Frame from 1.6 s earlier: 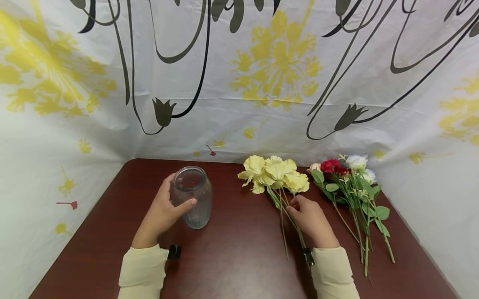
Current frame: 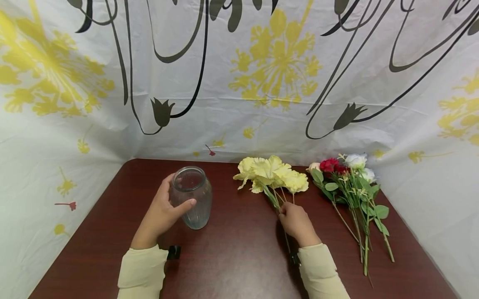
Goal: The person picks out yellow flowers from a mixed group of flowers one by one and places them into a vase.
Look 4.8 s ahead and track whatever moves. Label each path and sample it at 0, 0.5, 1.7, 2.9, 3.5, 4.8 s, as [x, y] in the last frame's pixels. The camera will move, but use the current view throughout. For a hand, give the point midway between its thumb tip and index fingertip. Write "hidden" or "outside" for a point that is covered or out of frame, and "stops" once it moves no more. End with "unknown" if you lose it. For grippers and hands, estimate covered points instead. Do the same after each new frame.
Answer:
clear glass vase: [192, 198] hidden [193, 197] [199, 198] [203, 201] [210, 205]
yellow flower with green leaves: [272, 178] [275, 174] [289, 160] [302, 161] [329, 166] [348, 184]
right hand: [286, 216] [284, 214] [284, 197] [288, 187] [305, 179] [311, 182]

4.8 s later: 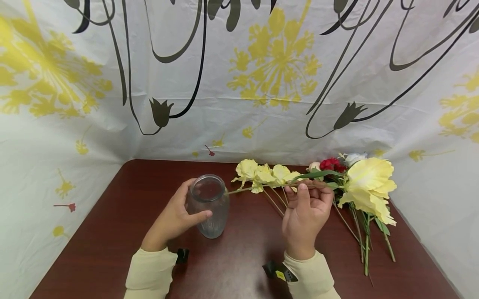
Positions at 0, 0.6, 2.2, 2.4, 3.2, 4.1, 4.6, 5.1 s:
yellow flower with green leaves: [348, 184] [317, 179] [276, 182] [267, 180] [236, 173] stops
large yellow flower: [247, 171] [247, 171] [247, 171] hidden hidden hidden hidden [252, 156]
right hand: [311, 182] [282, 181] [240, 191] unknown

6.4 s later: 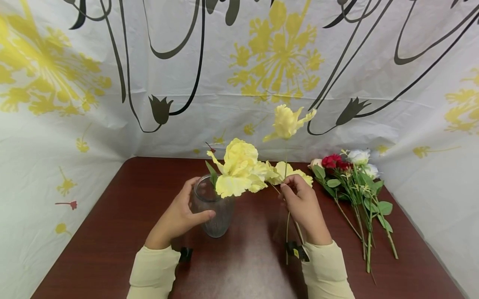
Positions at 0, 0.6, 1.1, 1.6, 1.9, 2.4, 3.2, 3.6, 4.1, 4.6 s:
large yellow flower: [288, 135] [324, 147] [339, 149] [357, 156] [370, 165] [380, 178] [366, 180] [347, 180] [334, 182] [327, 184]
right hand: [287, 185] [292, 179] [305, 171] [317, 171] [328, 168] [330, 174] [315, 173] [291, 176] [275, 180] [270, 182]

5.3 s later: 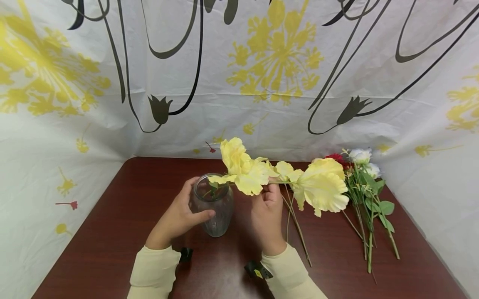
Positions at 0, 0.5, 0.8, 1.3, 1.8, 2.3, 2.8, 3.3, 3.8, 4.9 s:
clear glass vase: [213, 205] [213, 205] [214, 206] [209, 205] [205, 205] [200, 204] stops
large yellow flower: [316, 185] [302, 185] [262, 148] [224, 194] stops
yellow flower: [284, 170] [284, 170] [284, 170] [284, 170] [284, 170] [284, 170] [284, 173] [283, 167] [298, 153] [352, 157]
right hand: [257, 178] [246, 179] [241, 186] [261, 188] [294, 191] [296, 204] [294, 205] [298, 200] [302, 186] [313, 171]

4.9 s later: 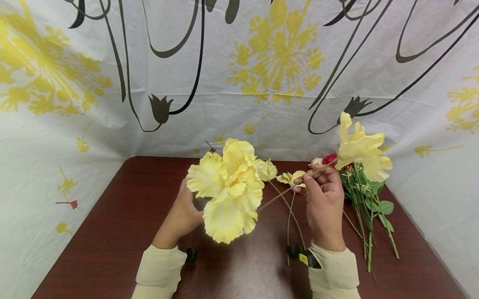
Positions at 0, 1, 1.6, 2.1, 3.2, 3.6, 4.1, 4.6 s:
clear glass vase: [201, 204] [216, 211] [216, 209] [215, 209] [216, 212] [218, 207] [218, 212] [218, 213]
yellow flower: [353, 156] [354, 184] [339, 178] [311, 171] [267, 158] [256, 159] stops
right hand: [313, 171] [300, 177] [288, 174] [267, 171] [237, 183] [260, 184] [289, 190] [290, 200]

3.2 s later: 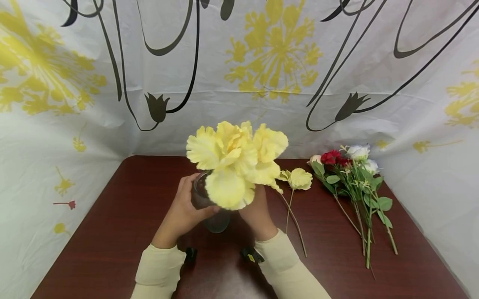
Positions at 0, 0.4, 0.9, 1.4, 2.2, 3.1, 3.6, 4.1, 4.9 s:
yellow flower: [264, 156] [253, 157] stops
yellow flower: hidden hidden hidden [268, 176] [288, 140] [307, 145] [331, 146] [338, 149] [382, 163]
right hand: [234, 182] [258, 182] [287, 187] [288, 198] [300, 183] [295, 173] [303, 167] [304, 168] [328, 166]

